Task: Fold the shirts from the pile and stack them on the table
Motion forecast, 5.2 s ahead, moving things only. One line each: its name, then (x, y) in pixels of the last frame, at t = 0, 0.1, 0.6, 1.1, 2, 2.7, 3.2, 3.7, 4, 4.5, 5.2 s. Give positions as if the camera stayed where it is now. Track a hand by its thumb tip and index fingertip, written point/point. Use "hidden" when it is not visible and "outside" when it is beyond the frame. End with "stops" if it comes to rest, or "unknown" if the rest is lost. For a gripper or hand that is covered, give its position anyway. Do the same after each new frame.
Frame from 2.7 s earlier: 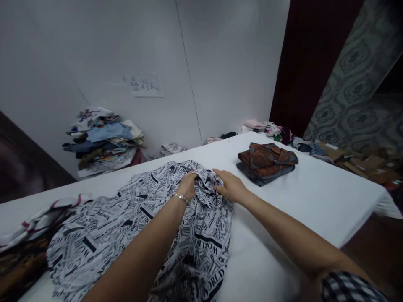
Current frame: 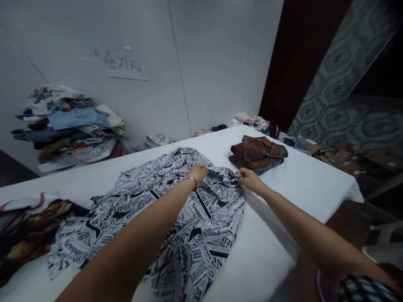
black-and-white newspaper-print shirt: (165, 214) (164, 216) (161, 218) (161, 213) (159, 214) (164, 214) (161, 213) (158, 211) (159, 210) (151, 211) (153, 209)
left hand: (209, 171)/(209, 172) (210, 166)/(211, 164) (210, 162)/(210, 158) unknown
right hand: (238, 181)/(237, 178) (236, 184)/(238, 179) (239, 178)/(239, 172) (239, 175)/(235, 171) (234, 170)/(234, 170) (246, 168)/(244, 171) (241, 185)/(240, 179) (246, 186)/(245, 186) (242, 173)/(247, 180) (243, 197)/(239, 197) (245, 164)/(246, 168)

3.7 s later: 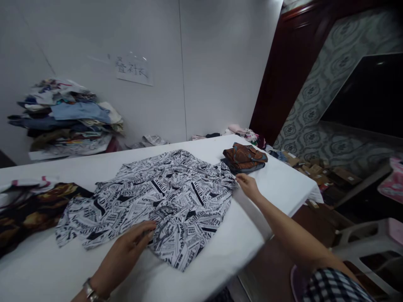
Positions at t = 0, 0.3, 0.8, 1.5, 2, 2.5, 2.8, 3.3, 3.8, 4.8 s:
black-and-white newspaper-print shirt: (157, 198) (157, 198) (153, 195) (154, 195) (157, 196) (156, 195) (156, 195) (158, 198) (160, 199) (168, 203)
left hand: (156, 232)/(158, 227) (157, 233)/(161, 225) (221, 191)/(229, 180) (224, 190)/(227, 194) (214, 199)/(219, 196) (223, 198)/(225, 195) (194, 213)/(193, 206) (162, 253)/(169, 254) (159, 261)/(161, 246) (74, 254)/(83, 253)
right hand: (234, 181)/(233, 182) (231, 171)/(234, 178) (230, 190)/(227, 190) (233, 165)/(235, 168) (229, 175)/(234, 177) (233, 168)/(236, 171) (231, 182)/(235, 179) (234, 176)/(233, 181) (230, 180)/(231, 179) (185, 263)/(176, 268)

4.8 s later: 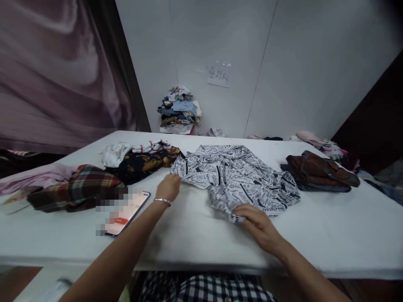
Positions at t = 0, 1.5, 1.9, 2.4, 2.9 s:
black-and-white newspaper-print shirt: (232, 176) (229, 171) (225, 170) (223, 166) (227, 175)
left hand: (179, 182)/(181, 184) (184, 167)/(184, 168) (194, 181)/(195, 180) (189, 174)/(192, 175) (189, 187)/(203, 181)

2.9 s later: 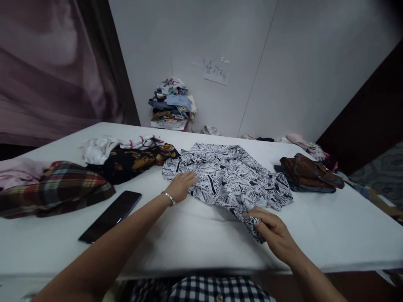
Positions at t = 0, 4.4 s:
black-and-white newspaper-print shirt: (225, 176) (214, 186)
right hand: (253, 220)/(242, 219) (270, 181)/(270, 183)

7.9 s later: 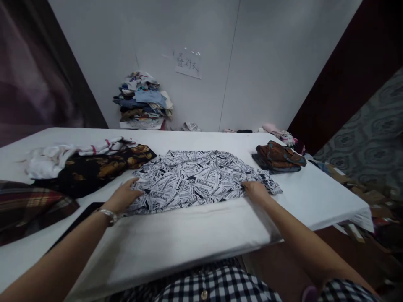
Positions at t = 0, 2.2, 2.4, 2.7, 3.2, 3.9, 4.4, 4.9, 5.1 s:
black-and-white newspaper-print shirt: (196, 180) (193, 187) (192, 189) (191, 186) (191, 186) (195, 181) (191, 186) (198, 185) (199, 185)
left hand: (142, 191)/(138, 179) (177, 130)/(175, 133) unknown
right hand: (247, 185)/(244, 186) (212, 153)/(212, 146) (212, 151)/(212, 150) (215, 149)/(215, 151) (218, 162)/(212, 160) (228, 139)/(227, 137) (213, 154)/(212, 154) (231, 128)/(232, 128) (227, 146)/(231, 148)

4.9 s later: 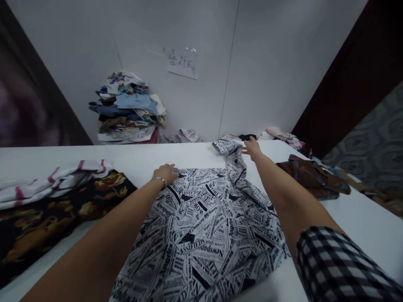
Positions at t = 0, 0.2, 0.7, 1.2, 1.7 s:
black-and-white newspaper-print shirt: (200, 226) (201, 226) (202, 224) (197, 224) (198, 251)
left hand: (177, 174)/(175, 168) (175, 172)/(174, 172) (171, 170)/(171, 169) (174, 163)/(174, 165) (152, 235)/(163, 234)
right hand: (241, 140)/(242, 139) (238, 165)/(243, 167) (244, 162)/(249, 167) unknown

